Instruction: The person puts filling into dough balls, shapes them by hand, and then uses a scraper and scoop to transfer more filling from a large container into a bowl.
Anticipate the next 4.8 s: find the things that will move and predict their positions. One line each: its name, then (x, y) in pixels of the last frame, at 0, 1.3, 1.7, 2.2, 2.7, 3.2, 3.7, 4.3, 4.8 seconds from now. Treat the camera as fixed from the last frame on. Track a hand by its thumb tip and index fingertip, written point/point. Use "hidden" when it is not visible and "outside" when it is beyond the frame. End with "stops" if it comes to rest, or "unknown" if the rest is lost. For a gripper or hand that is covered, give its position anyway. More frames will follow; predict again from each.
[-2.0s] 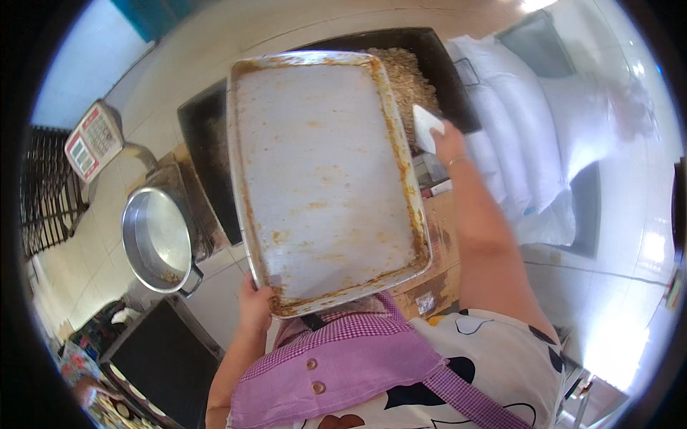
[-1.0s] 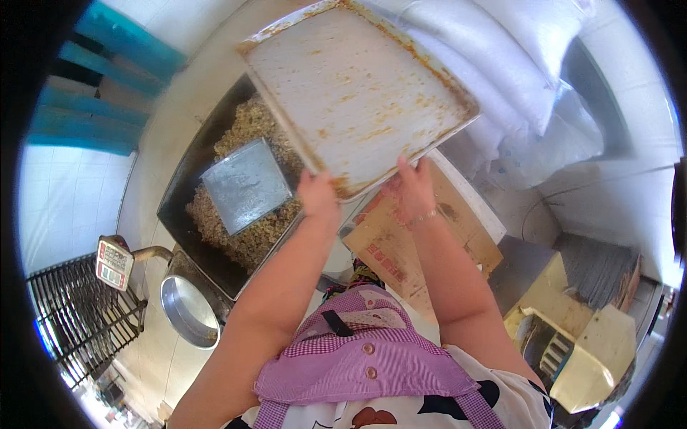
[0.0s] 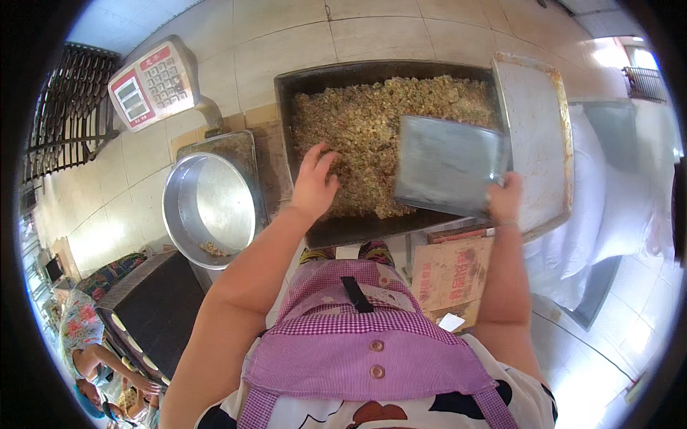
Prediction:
square metal scoop: (451, 166) (443, 159) (454, 165) (453, 155) (396, 139) (381, 127) (386, 122) (430, 115) (520, 143)
left hand: (330, 174)/(333, 152) (369, 115)/(364, 97) (392, 125)/(388, 105) (361, 135)/(356, 114) (347, 151)/(316, 140) (339, 160)/(332, 135) (342, 144)/(336, 122) (362, 155)/(353, 133) (346, 188)/(344, 168)
right hand: (491, 184)/(497, 178) (456, 174)/(460, 151) (465, 186)/(466, 163) (463, 171)/(457, 141) (403, 145)/(407, 98) (401, 131)/(399, 78) (403, 133)/(400, 80) (468, 125)/(477, 85) (537, 182)/(544, 158)

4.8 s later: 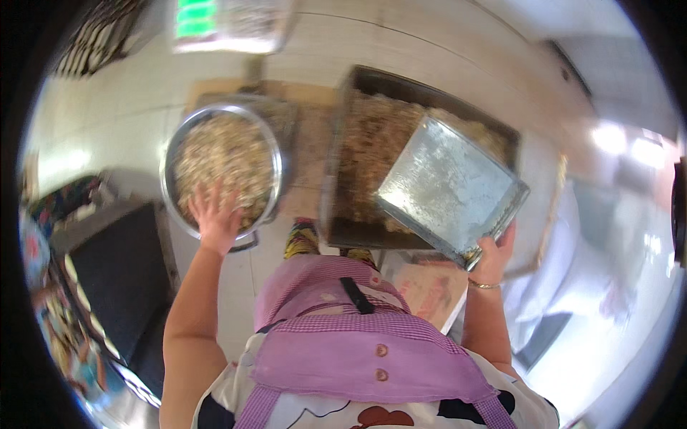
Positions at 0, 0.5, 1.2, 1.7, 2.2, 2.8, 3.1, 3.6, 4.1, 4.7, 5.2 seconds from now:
square metal scoop: (451, 190) (468, 256) (465, 237) (484, 220) (473, 220) (456, 210) (411, 187) (290, 178) (299, 172) (324, 172) (315, 173)
left hand: (242, 208)/(241, 187) (477, 168)/(489, 155) (489, 183)/(485, 171) (461, 165)/(464, 133) (473, 196)/(481, 163) (475, 191)/(469, 156) (436, 259)/(443, 211) (290, 212)/(279, 171) (240, 181)/(235, 148) (230, 134)/(209, 118) (219, 154)/(202, 128)
right hand: (483, 240)/(505, 209) (474, 284)/(488, 283) (467, 260)/(484, 256) (484, 240)/(503, 224) (476, 239)/(484, 221) (467, 234)/(468, 232) (453, 232)/(439, 205) (306, 201)/(312, 152) (338, 194)/(339, 146) (370, 202)/(366, 164) (365, 208)/(359, 167)

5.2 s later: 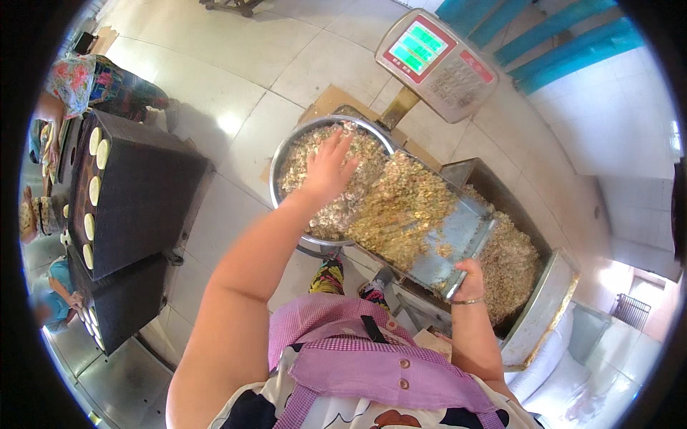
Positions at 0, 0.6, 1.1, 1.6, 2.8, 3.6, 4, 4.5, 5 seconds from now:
square metal scoop: (427, 225) (400, 223) (415, 217) (408, 207) (406, 214) (396, 212) (399, 213) (440, 228) (421, 215)
left hand: (366, 168)/(355, 136) (373, 208)/(379, 171) (352, 166)/(352, 141) (378, 235)/(392, 212) (388, 156)/(374, 124) (415, 193)/(397, 157) (348, 160)/(343, 142) (336, 157)/(328, 157) (383, 242)/(380, 185)
right hand: (459, 265)/(458, 235) (424, 250)/(426, 217) (447, 247)/(448, 217) (433, 236)/(439, 203) (437, 249)/(441, 212) (430, 246)/(443, 204) (438, 250)/(447, 211) (471, 268)/(473, 239) (451, 256)/(465, 220)

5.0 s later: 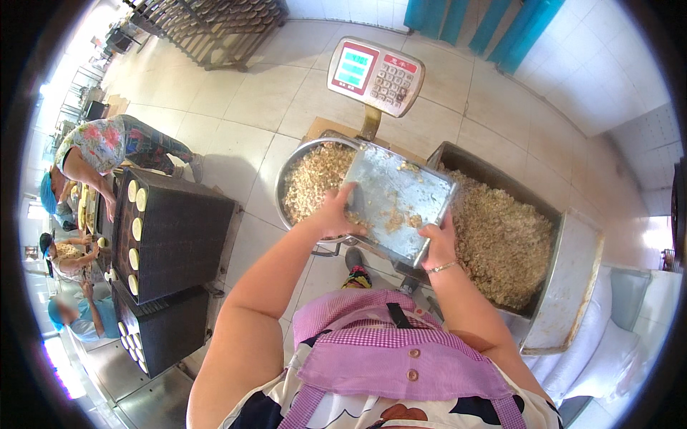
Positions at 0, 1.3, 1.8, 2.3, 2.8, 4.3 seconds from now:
square metal scoop: (397, 203) (485, 220) (523, 244) (519, 239) stops
left hand: (363, 231)/(354, 185) (389, 233)/(400, 224) (442, 251)/(444, 222) (433, 266)/(444, 245) (431, 255)/(437, 239) (327, 217)/(334, 207)
right hand: (423, 230)/(436, 197) (506, 247)/(510, 231) (530, 276)/(544, 270) (438, 280)/(444, 258) (480, 261)/(479, 256) (353, 194)/(356, 191)

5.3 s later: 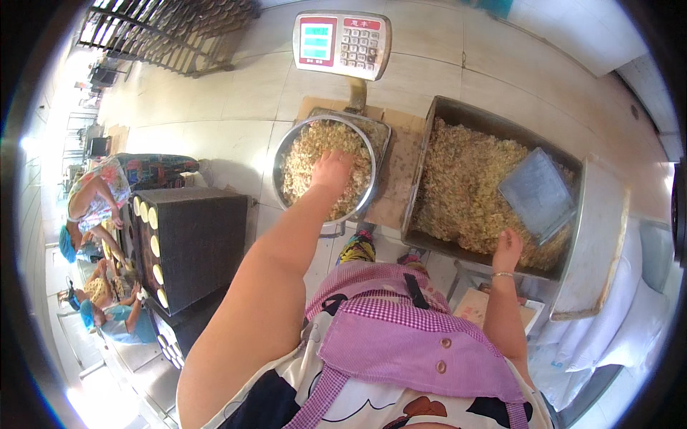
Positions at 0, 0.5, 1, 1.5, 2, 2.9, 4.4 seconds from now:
round metal bowl: (324, 169) (324, 169) (324, 169) (324, 169) (329, 173) (365, 174) (382, 183)
brown cardboard-covered stand: (483, 313) (483, 313) (483, 313) (483, 313) (483, 313) (483, 313) (403, 209)
left hand: (347, 171)/(350, 161) (330, 151)/(329, 145) (344, 152)/(346, 144) (325, 136)/(320, 119) (280, 147)/(289, 152) (322, 103)/(330, 109) (380, 103)/(382, 104)
right hand: (502, 233)/(505, 230) (454, 227)/(457, 222) (472, 237)/(475, 229) (408, 211)/(411, 204) (374, 192)/(373, 191) (407, 231)/(401, 227) (362, 301)/(371, 317)

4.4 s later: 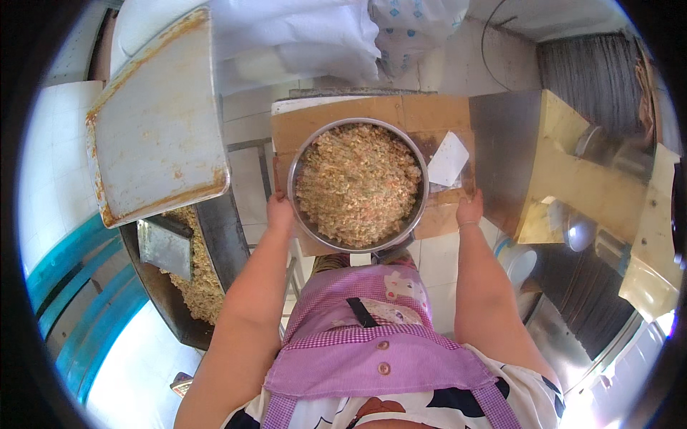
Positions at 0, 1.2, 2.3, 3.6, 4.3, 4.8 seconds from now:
left hand: (284, 195)/(284, 193) (329, 186)/(332, 161) (371, 187)/(376, 158) (381, 233)/(379, 202) unknown
right hand: (461, 195)/(475, 185) (379, 178)/(376, 149) (362, 187)/(355, 157) (373, 205)/(374, 174) (355, 224)/(340, 203) (332, 179)/(312, 157)

